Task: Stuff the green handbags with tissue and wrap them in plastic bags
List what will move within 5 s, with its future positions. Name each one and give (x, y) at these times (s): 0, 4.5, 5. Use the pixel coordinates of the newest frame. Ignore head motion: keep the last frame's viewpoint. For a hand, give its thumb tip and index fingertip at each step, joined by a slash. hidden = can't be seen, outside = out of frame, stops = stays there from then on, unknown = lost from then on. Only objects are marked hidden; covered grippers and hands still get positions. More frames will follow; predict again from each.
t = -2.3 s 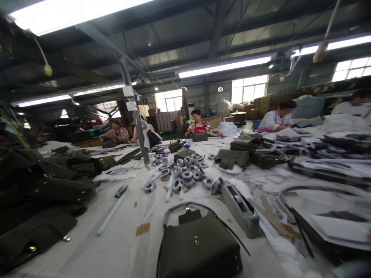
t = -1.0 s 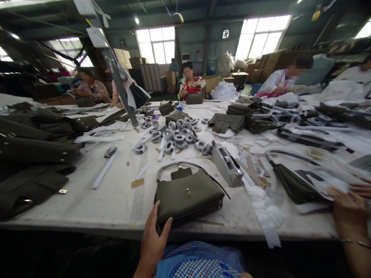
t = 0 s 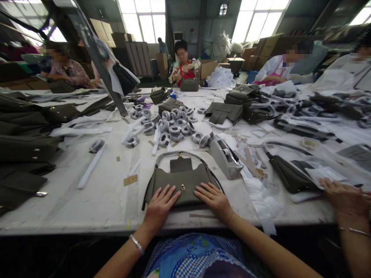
left hand: (167, 202)/(180, 193) (181, 212)/(182, 202) (175, 214)/(179, 203)
right hand: (206, 197)/(194, 193) (236, 165)/(235, 155) (160, 224)/(168, 188)

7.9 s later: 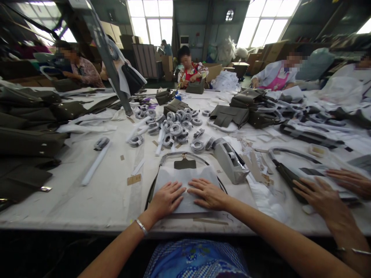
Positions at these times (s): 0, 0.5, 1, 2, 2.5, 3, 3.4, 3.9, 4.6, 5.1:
green handbag with gold clasp: (185, 186) (185, 186) (185, 186) (185, 186) (187, 188) (187, 193) (187, 197) (188, 195) (188, 187) (187, 186)
white tissue sheet: (186, 189) (185, 189) (185, 186) (185, 179) (186, 180) (186, 183) (186, 187) (185, 192) stops
left hand: (181, 198)/(186, 189) (182, 198)/(185, 188) (180, 195)/(183, 184) (174, 184)/(179, 174) (177, 175)/(175, 173) (179, 173)/(179, 172) (187, 196)/(189, 184) (186, 201)/(190, 185) (186, 201)/(190, 186) (185, 202)/(187, 189)
right hand: (195, 203)/(187, 191) (194, 201)/(187, 190) (194, 197)/(185, 185) (200, 181)/(192, 171) (196, 176)/(197, 177) (193, 181)/(195, 176) (193, 180)/(195, 176) (191, 174)/(193, 171) (185, 168)/(182, 161) (192, 190)/(182, 187)

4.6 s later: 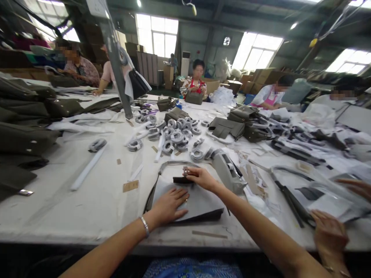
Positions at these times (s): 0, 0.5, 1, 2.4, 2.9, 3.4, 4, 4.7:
flat white foam pad: hidden hidden hidden hidden hidden (247, 154) (179, 203) (182, 200)
right hand: (187, 177)/(183, 169) (192, 200)/(183, 197) (191, 201)/(183, 201) (250, 150)/(253, 151) (245, 151)/(251, 150) (256, 162)/(251, 157) (206, 209)/(190, 199) (206, 216)/(190, 202)

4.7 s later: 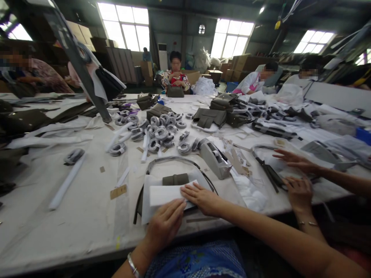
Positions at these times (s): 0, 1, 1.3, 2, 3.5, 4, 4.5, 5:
left hand: (178, 215)/(185, 203) (180, 210)/(184, 195) (181, 211)/(184, 195) (175, 207)/(182, 194) (173, 204)/(181, 191) (174, 206)/(182, 192) (177, 206)/(184, 193) (178, 205)/(188, 192)
right hand: (197, 204)/(180, 195) (251, 208)/(247, 201) (214, 210)/(207, 209) (171, 173)/(168, 173) (226, 202)/(222, 198) (216, 199)/(214, 195) (202, 197)/(191, 193) (217, 204)/(217, 192)

